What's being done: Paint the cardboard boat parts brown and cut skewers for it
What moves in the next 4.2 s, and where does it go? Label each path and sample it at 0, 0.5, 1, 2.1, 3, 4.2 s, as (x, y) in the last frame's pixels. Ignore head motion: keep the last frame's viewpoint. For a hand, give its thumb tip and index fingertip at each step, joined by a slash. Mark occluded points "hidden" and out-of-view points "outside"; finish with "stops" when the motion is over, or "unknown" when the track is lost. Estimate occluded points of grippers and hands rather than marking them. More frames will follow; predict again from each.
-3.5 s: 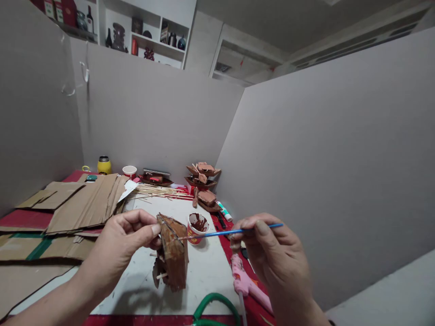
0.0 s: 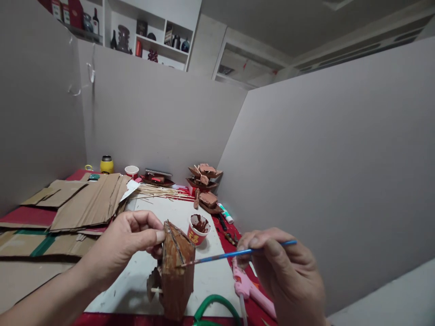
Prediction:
blue paintbrush: (238, 253) (235, 251) (238, 258) (249, 263) (243, 264) (227, 249)
right hand: (266, 241)/(253, 247) (262, 246)/(249, 247) (261, 256)/(248, 255) (279, 263)/(263, 263) (273, 255)/(260, 261) (249, 231)/(241, 241)

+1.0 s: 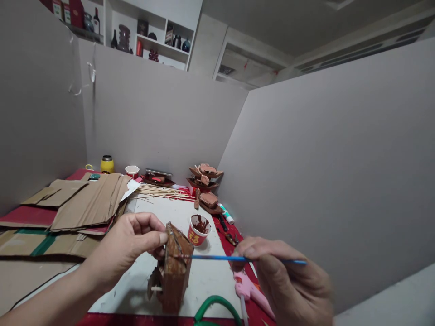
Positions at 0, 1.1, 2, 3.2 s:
blue paintbrush: (238, 259) (249, 264) (243, 265) (227, 250)
right hand: (261, 257)/(248, 256) (280, 264)/(263, 264) (274, 256)/(260, 262) (249, 232)/(241, 242)

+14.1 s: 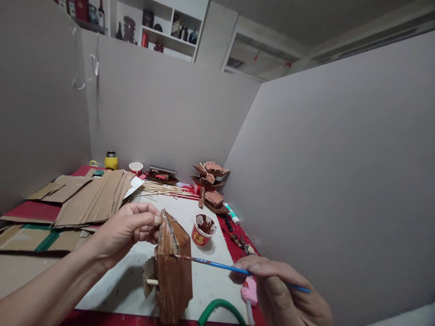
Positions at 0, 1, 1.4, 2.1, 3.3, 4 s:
brown cardboard boat: (173, 267) (173, 276) (174, 274) (175, 274) (176, 282) (175, 284)
blue paintbrush: (238, 270) (239, 269) (232, 269) (229, 272) (236, 263) (239, 255)
left hand: (166, 218)/(160, 222) (166, 230)/(162, 230) (165, 227)/(159, 227) (166, 226)/(160, 226) (167, 249)/(169, 245) (166, 248)/(164, 244)
right hand: (271, 280)/(255, 274) (272, 263)/(257, 267) (265, 262)/(252, 265) (261, 260)/(249, 265) (268, 257)/(256, 260) (273, 249)/(262, 252)

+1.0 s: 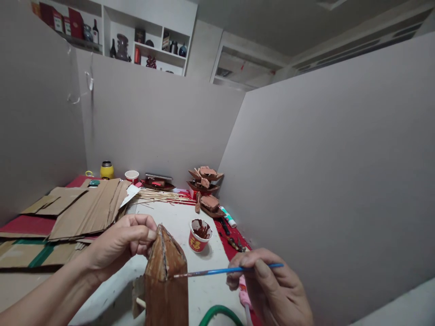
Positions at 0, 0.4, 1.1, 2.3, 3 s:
blue paintbrush: (228, 270) (222, 270) (219, 274) (225, 264) (228, 256)
left hand: (159, 236)/(155, 236) (158, 233)/(153, 234) (159, 232)/(154, 232) (160, 255)/(162, 250) (159, 254)/(157, 249)
right hand: (257, 262)/(244, 266) (252, 261)/(239, 265) (247, 259)/(237, 265) (254, 256)/(243, 260) (258, 248)/(249, 251)

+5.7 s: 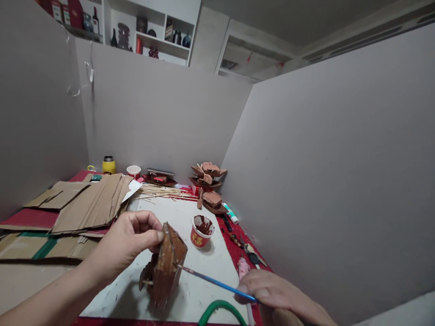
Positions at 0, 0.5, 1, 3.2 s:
brown cardboard boat: (165, 266) (166, 267) (174, 270) hidden

